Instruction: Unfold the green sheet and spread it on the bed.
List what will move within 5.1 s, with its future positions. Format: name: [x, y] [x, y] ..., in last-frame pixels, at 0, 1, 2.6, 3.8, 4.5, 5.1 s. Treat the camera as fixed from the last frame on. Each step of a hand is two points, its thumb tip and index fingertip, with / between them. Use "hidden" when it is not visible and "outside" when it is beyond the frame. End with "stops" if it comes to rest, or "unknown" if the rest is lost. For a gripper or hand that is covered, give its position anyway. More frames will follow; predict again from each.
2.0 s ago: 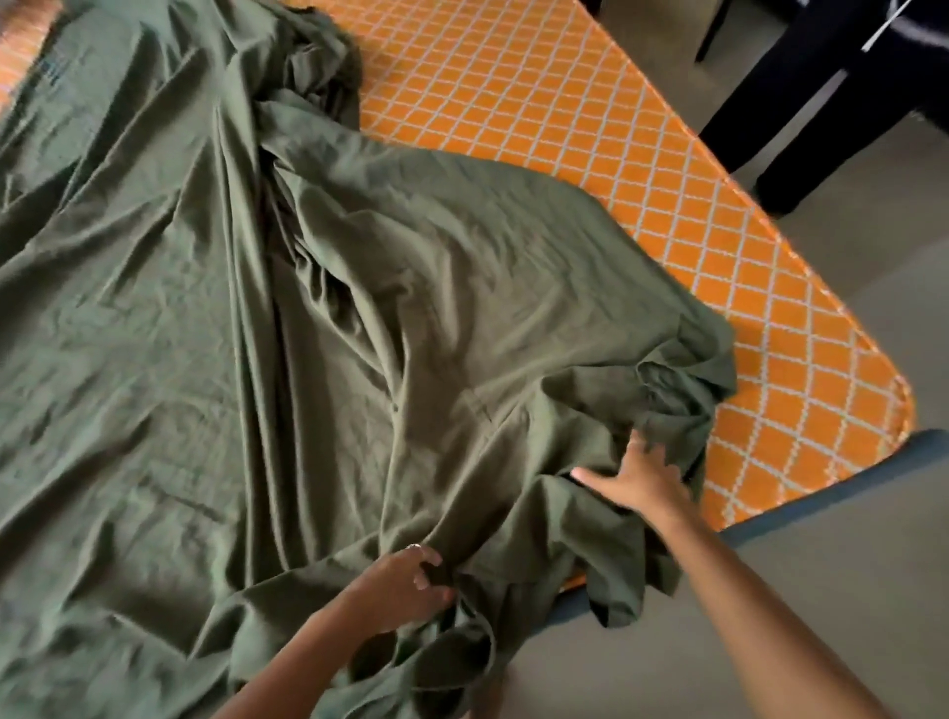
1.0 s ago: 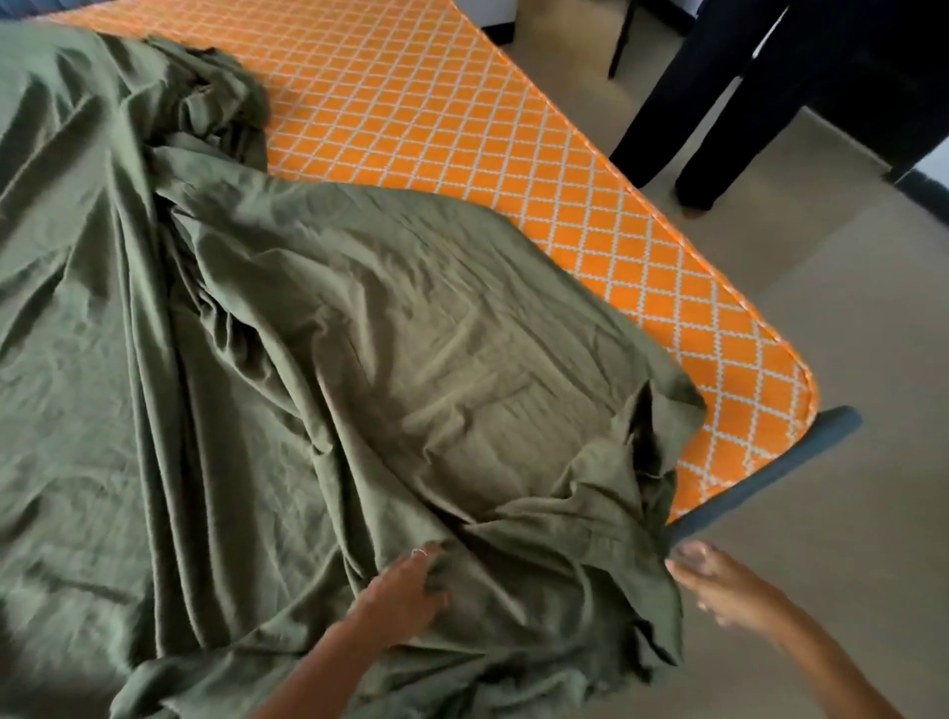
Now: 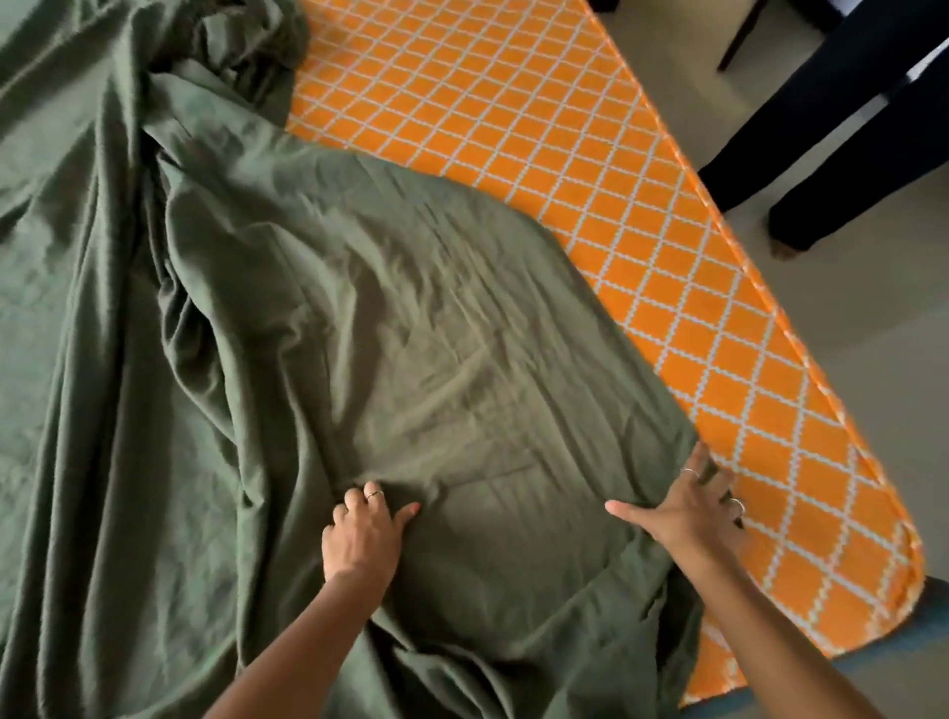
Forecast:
green bed sheet: [282, 371] [480, 407] outside outside outside outside
left hand: [412, 498]/[367, 483] [679, 479]/[663, 471] outside outside unknown
right hand: [603, 504]/[708, 446] [859, 506]/[863, 508] outside [948, 233]/[905, 251] unknown

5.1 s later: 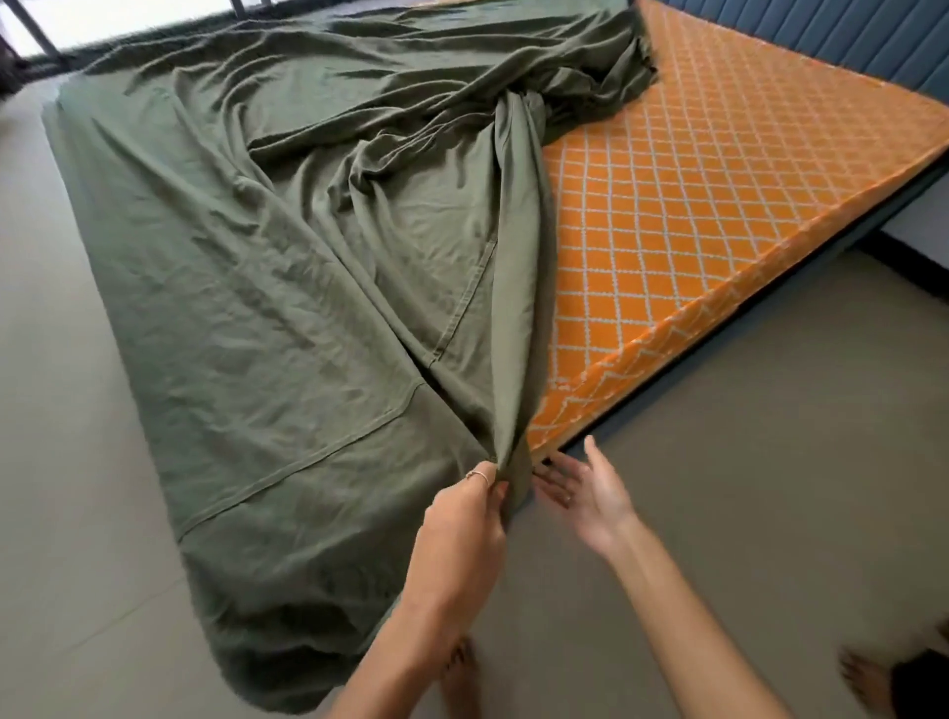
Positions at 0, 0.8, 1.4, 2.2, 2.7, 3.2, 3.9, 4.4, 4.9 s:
green bed sheet: [319, 252] [347, 270] [456, 243] [465, 206] [479, 213] [635, 139] [567, 150] [557, 154] [750, 74]
left hand: [494, 478]/[496, 491] [528, 463]/[507, 474] [667, 522]/[612, 514] [734, 334]/[719, 350] [786, 318]/[768, 330] [840, 373]/[795, 379] [806, 249]/[800, 248] [826, 261]/[814, 268] [885, 163]/[881, 182]
right hand: [579, 433]/[543, 453] [588, 318]/[586, 309] [826, 407]/[830, 393] [719, 248]/[690, 275] [745, 185]/[737, 190] [948, 312]/[934, 330] [792, 194]/[795, 214] [778, 154]/[767, 165] outside

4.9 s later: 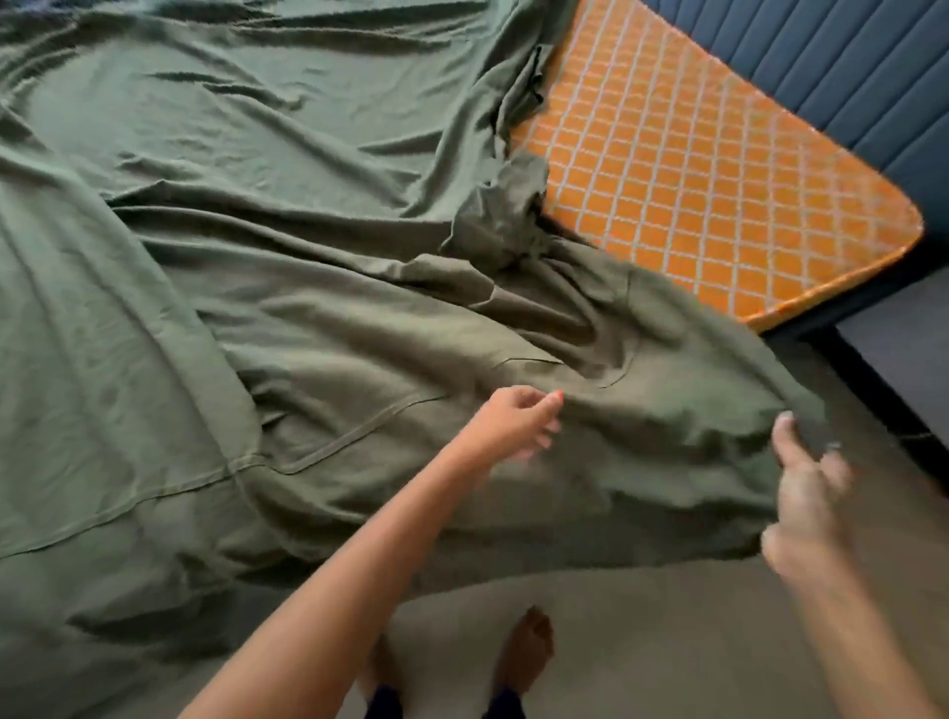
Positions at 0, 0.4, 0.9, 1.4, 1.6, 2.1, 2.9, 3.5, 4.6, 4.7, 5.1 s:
green bed sheet: [252, 267] [287, 262] [255, 269] [350, 230] [365, 221] [377, 155] [346, 194] [346, 212] [572, 124] [579, 129] [581, 157]
left hand: [561, 389]/[564, 411] [576, 428]/[569, 425] [648, 476]/[621, 480] [626, 400]/[614, 411] [613, 361]/[606, 374] [545, 283]/[544, 294] [569, 254]/[575, 240] [591, 234]/[601, 229] [758, 228]/[718, 221] [774, 239]/[733, 231] [837, 348]/[782, 327]
right hand: [786, 409]/[770, 417] [658, 385]/[618, 425] [615, 324]/[620, 337] [869, 418]/[867, 436] [791, 369]/[789, 382] [670, 266]/[717, 239] [642, 232]/[630, 237] [609, 187]/[584, 223] [912, 33]/[918, 40] [895, 83]/[899, 82] [833, 223]/[845, 234]

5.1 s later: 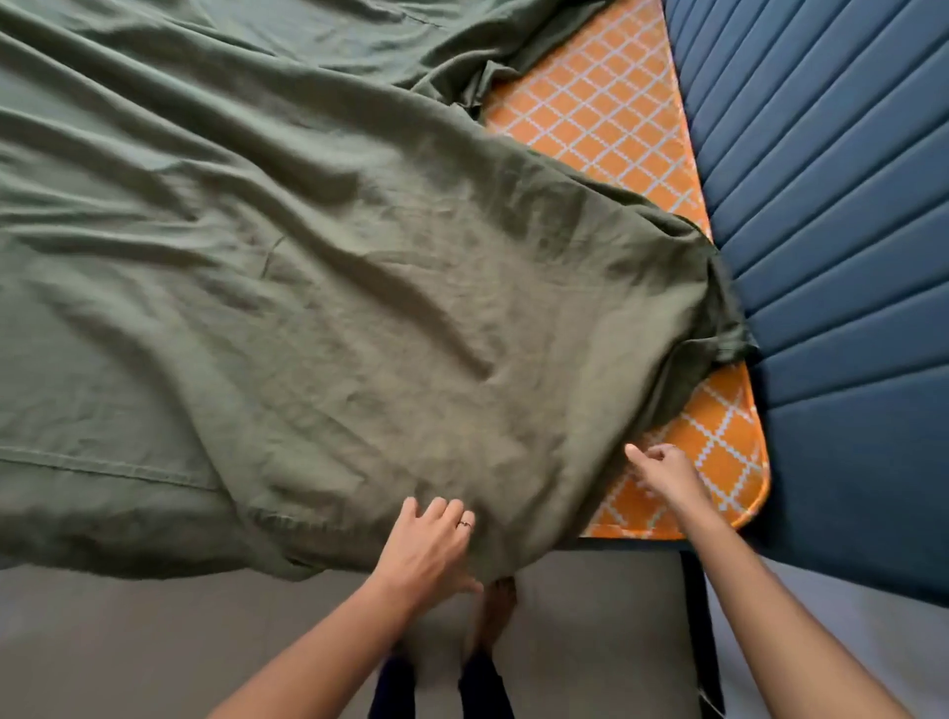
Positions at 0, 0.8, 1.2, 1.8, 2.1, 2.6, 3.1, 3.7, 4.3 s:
green bed sheet: [267, 237] [296, 277] [385, 308] [397, 298] [383, 296] [405, 295] [300, 240] [300, 240] [327, 188]
left hand: [464, 627]/[440, 556] [466, 541]/[448, 491] [455, 533]/[457, 536] [451, 537]/[452, 536] [456, 534]/[460, 535] [459, 539]/[461, 542] [494, 428]/[488, 433] [433, 275]/[420, 268] [456, 238]/[428, 211]
right hand: [622, 451]/[636, 470] [756, 481]/[733, 478] [847, 567]/[818, 542] [817, 546]/[717, 502] [810, 572]/[747, 528] outside [704, 469]/[705, 471] [613, 220]/[610, 226] [548, 195]/[570, 202]

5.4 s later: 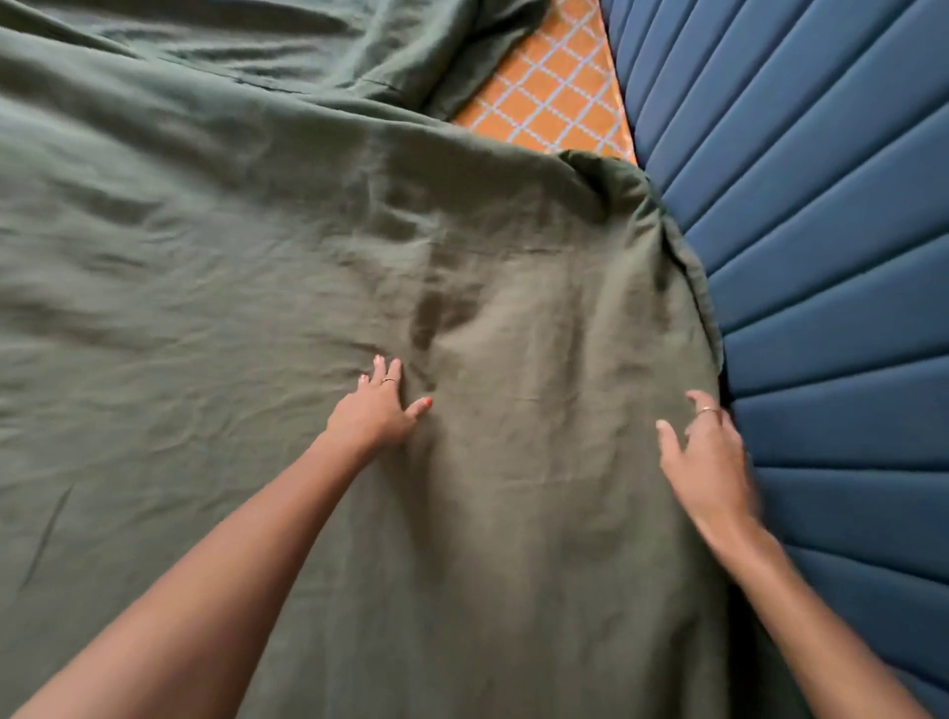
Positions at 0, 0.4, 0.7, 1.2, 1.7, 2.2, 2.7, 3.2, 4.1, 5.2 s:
green bed sheet: [297, 326] [340, 355] [329, 369] [345, 365] [322, 373] [195, 450] [163, 454] [181, 553] [105, 498] outside
left hand: [426, 397]/[394, 355] [491, 479]/[443, 486] [578, 659]/[508, 655] [563, 642]/[522, 652] [586, 645]/[561, 683] outside outside outside outside outside
right hand: [661, 422]/[691, 392] [730, 636]/[767, 628] [724, 651]/[766, 645] [730, 631]/[748, 652] [832, 685]/[821, 683] [758, 680]/[780, 662] outside outside outside outside

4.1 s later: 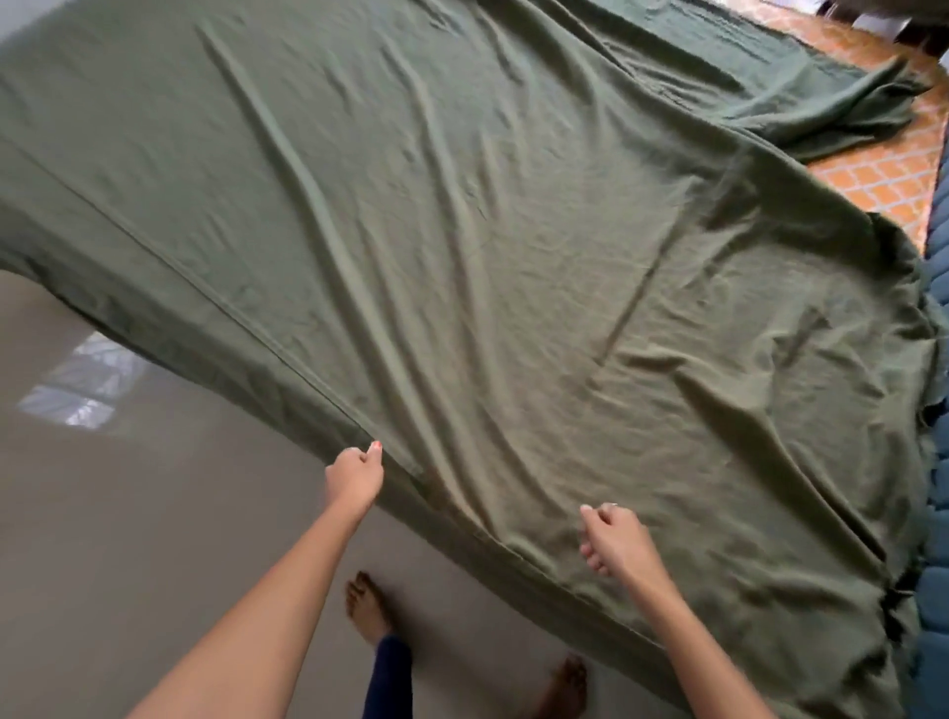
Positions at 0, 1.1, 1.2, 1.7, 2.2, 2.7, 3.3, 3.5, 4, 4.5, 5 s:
green bed sheet: [474, 252] [295, 172] [304, 176] [215, 123] [197, 128] [166, 97] [121, 93] [123, 97] [87, 74] [63, 61] [22, 44]
left hand: [370, 441]/[370, 476] [168, 333]/[169, 358] [161, 359]/[164, 382] [96, 282]/[94, 315] [71, 249]/[71, 271] [41, 277]/[29, 283] outside outside outside outside outside
right hand: [579, 506]/[580, 535] [275, 395]/[277, 397] [269, 422]/[263, 420] [129, 295]/[155, 295] [108, 283]/[127, 285] [105, 302]/[110, 309] outside/[16, 198] outside/[17, 204] outside outside outside

